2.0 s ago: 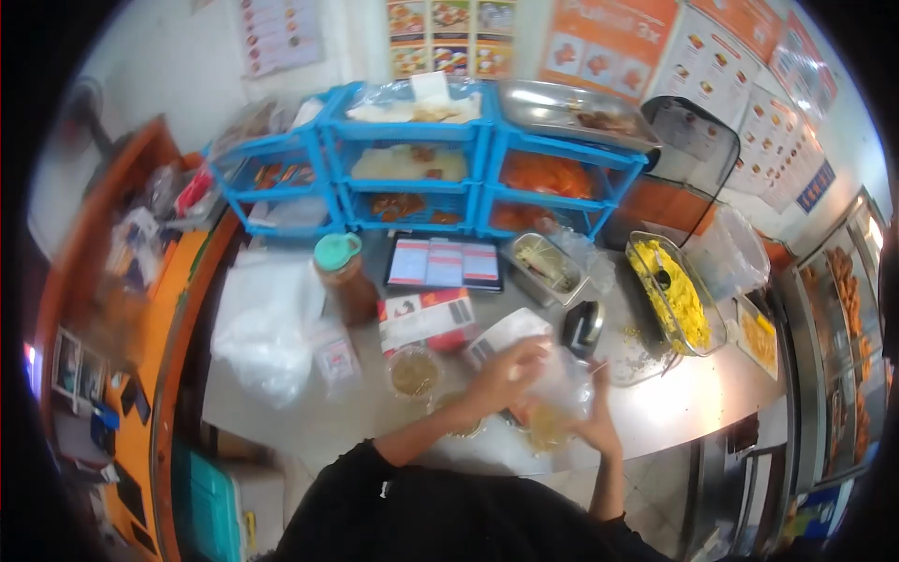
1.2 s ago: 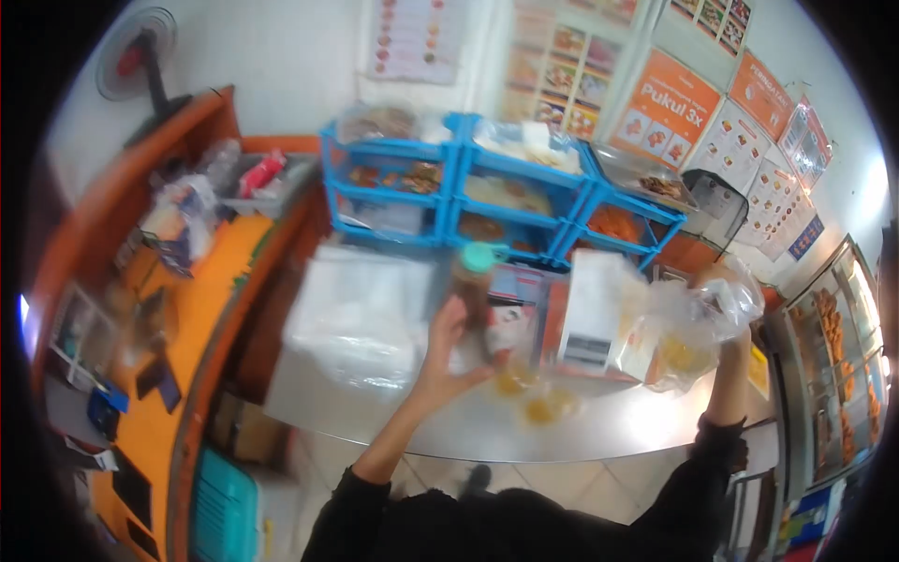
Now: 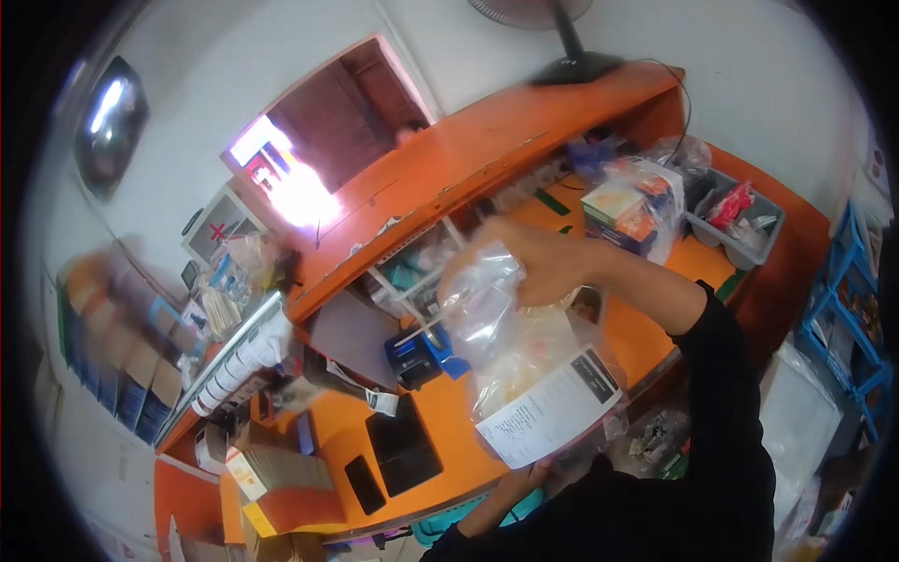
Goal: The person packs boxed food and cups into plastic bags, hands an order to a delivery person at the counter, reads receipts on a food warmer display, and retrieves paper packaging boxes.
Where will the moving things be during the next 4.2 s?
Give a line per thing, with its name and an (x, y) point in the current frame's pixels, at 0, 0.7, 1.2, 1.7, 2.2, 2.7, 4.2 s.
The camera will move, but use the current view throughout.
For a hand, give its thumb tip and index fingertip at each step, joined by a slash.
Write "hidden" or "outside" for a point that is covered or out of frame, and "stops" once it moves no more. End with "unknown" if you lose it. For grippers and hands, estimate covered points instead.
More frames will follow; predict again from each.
clear plastic bag with boxed food and receipt: (534, 368) (472, 365) (448, 403) (447, 417) (448, 410) (454, 416) (519, 426)
left hand: (546, 455)/(533, 420) (476, 436)/(471, 410) (432, 440)/(426, 421) (424, 434)/(420, 422) (417, 420)/(416, 409) (431, 417)/(431, 404) (723, 453)/(708, 445)
right hand: (502, 306)/(451, 294) (410, 310)/(379, 307) (428, 358)/(407, 352) (466, 382)/(447, 367) (471, 388)/(467, 366) (512, 408)/(516, 377) unknown

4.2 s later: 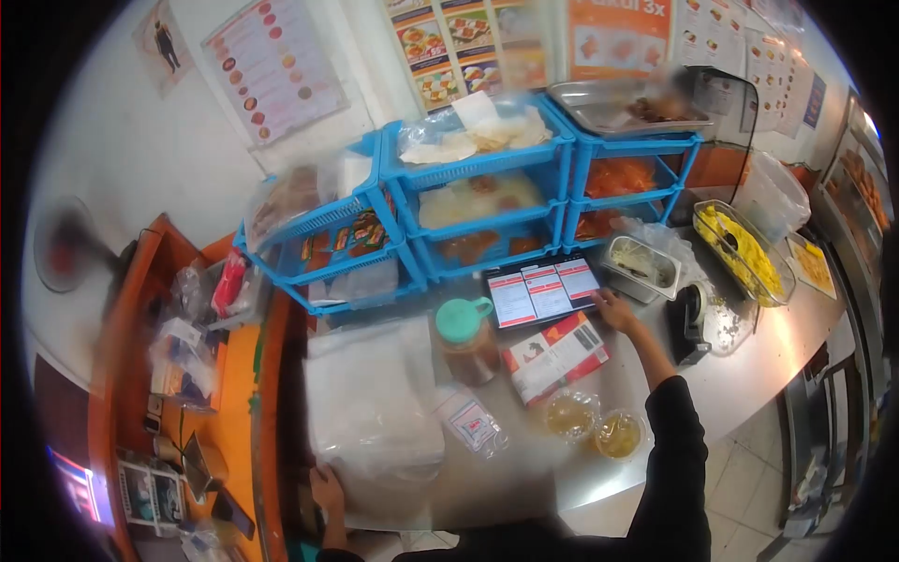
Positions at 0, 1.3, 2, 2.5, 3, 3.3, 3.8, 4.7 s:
right hand: (594, 292)/(595, 288) (607, 283)/(597, 297) stops

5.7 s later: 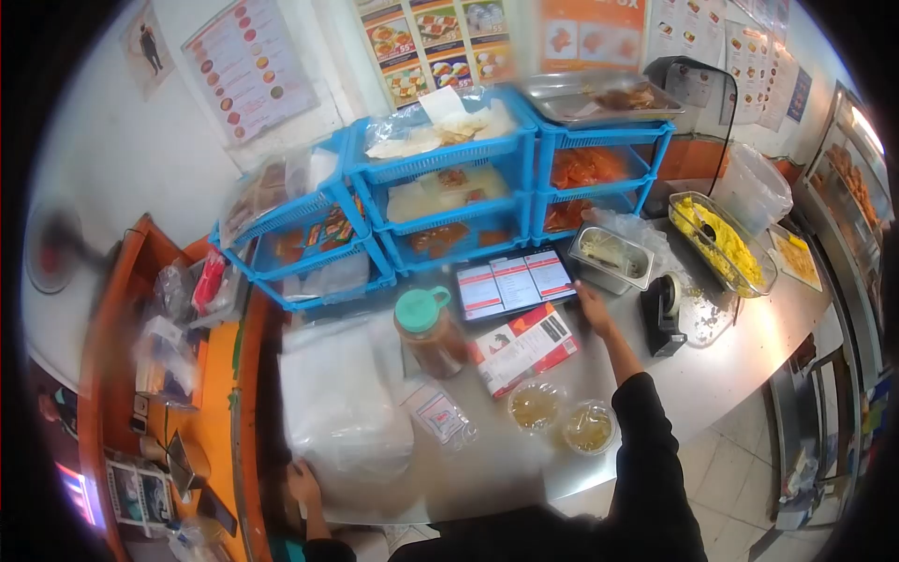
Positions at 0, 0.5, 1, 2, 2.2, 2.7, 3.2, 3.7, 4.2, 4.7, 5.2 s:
left hand: (299, 456)/(290, 458) (299, 462)/(287, 460) (582, 455)/(570, 429) (808, 371)/(797, 371) (850, 326)/(849, 322) unknown
right hand: (579, 278)/(567, 287) (626, 362)/(613, 361) (671, 525)/(668, 525) (875, 390)/(872, 389) unknown

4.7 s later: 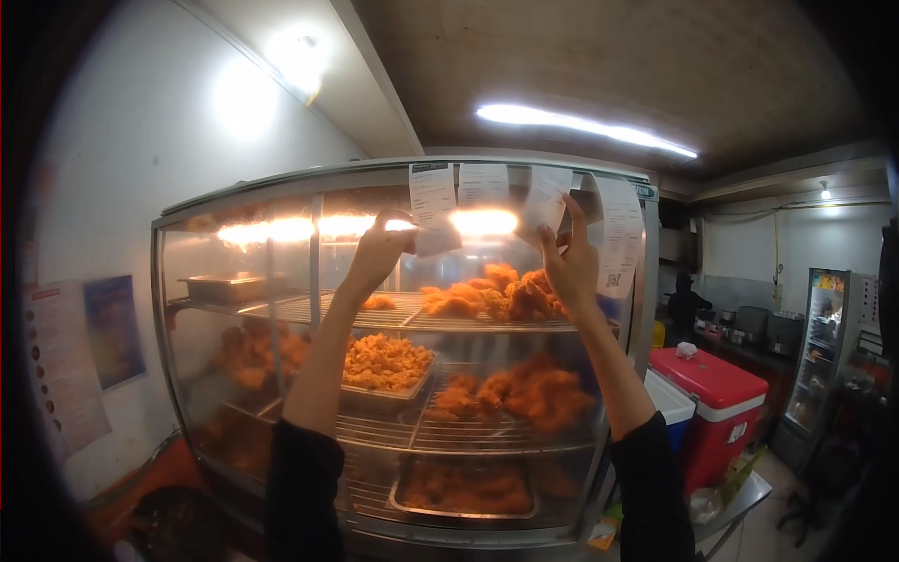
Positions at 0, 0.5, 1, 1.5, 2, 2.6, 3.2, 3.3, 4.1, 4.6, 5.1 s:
left hand: (414, 228)/(409, 220) (417, 237)/(413, 226) (348, 286)/(349, 278) (254, 539)/(250, 538) unknown
right hand: (544, 228)/(563, 198) (515, 302)/(530, 271) (333, 552)/(345, 541) outside unknown

